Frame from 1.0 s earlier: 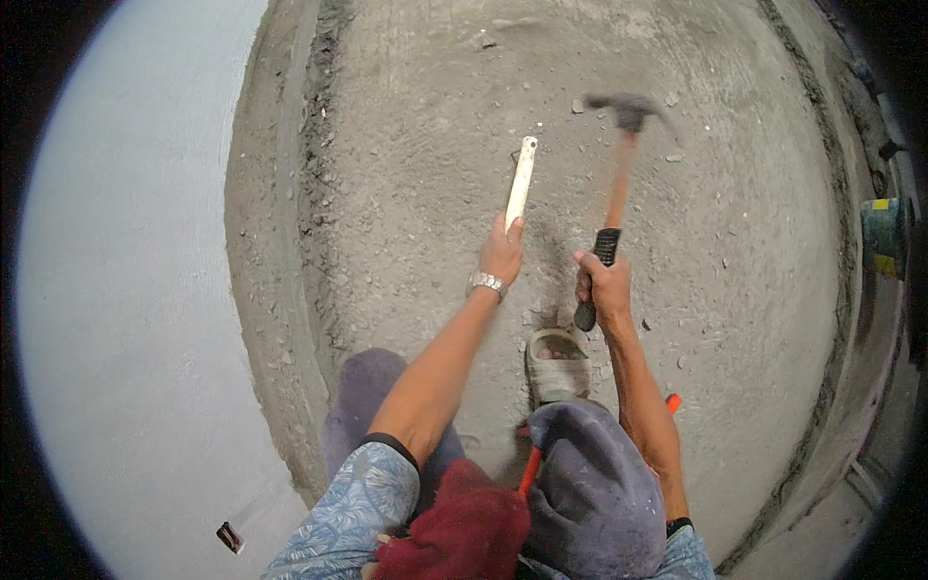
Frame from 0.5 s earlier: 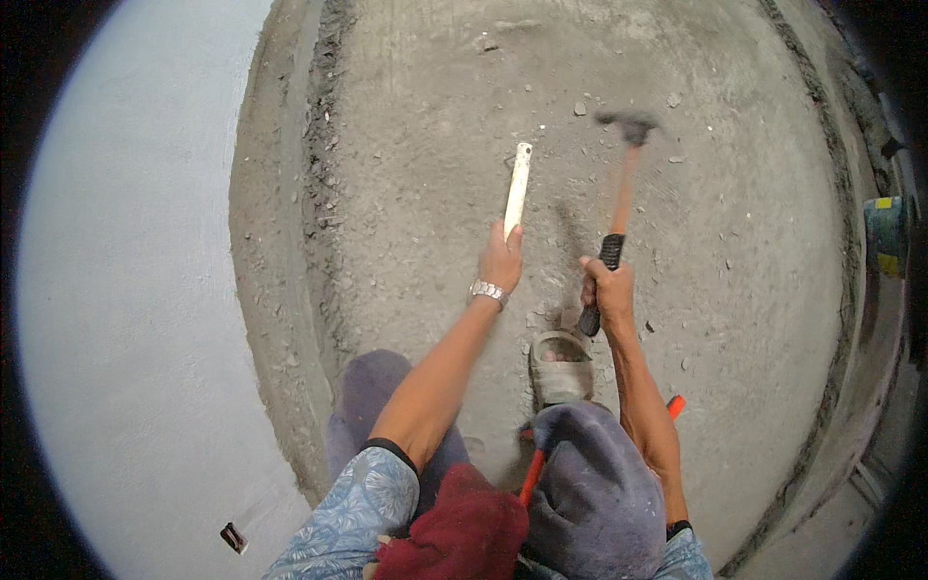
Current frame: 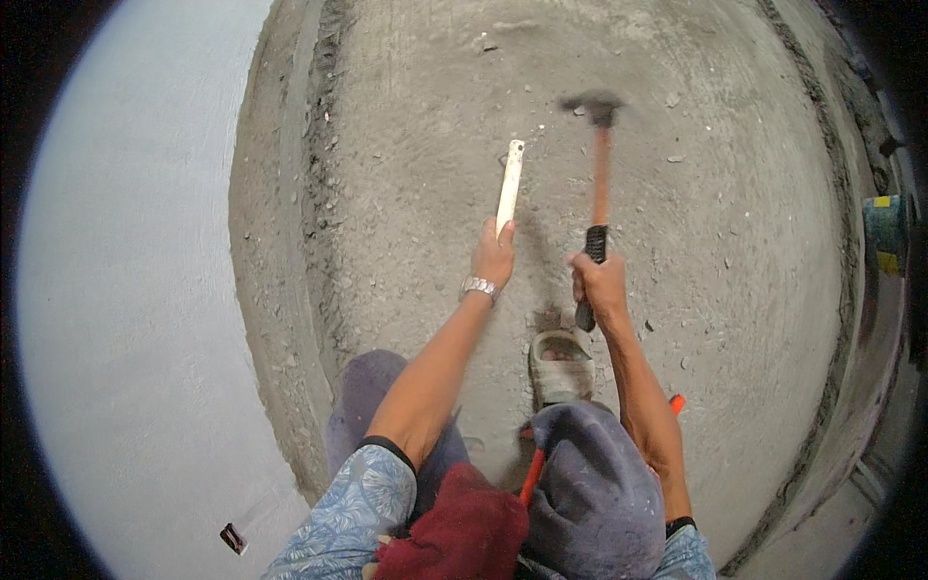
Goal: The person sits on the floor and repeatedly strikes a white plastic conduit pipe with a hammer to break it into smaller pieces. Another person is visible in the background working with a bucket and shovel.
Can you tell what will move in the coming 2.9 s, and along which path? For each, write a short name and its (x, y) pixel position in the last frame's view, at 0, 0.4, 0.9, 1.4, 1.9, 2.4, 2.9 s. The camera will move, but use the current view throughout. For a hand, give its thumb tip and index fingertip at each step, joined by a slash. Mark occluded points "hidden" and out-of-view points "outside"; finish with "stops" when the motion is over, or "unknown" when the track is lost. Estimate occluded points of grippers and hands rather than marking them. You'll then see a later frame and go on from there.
white plastic conduit piece: (509, 188) (492, 197) (482, 188) (493, 176) (490, 183) (507, 162) (578, 175)
claw hammer with orange and black handle: (600, 203) (564, 222) (551, 226) (558, 198) (578, 200) (639, 280) (678, 339)
left hand: (509, 223)/(503, 230) (498, 229)/(493, 234) (489, 218)/(493, 230) (497, 206)/(496, 218) (497, 212)/(499, 226) (516, 184)/(526, 202) (579, 196)/(590, 211)
right hand: (573, 255)/(582, 271) (558, 271)/(568, 281) (547, 278)/(557, 286) (542, 245)/(550, 257) (542, 254)/(550, 269) (649, 345)/(667, 349) (679, 360)/(693, 374)

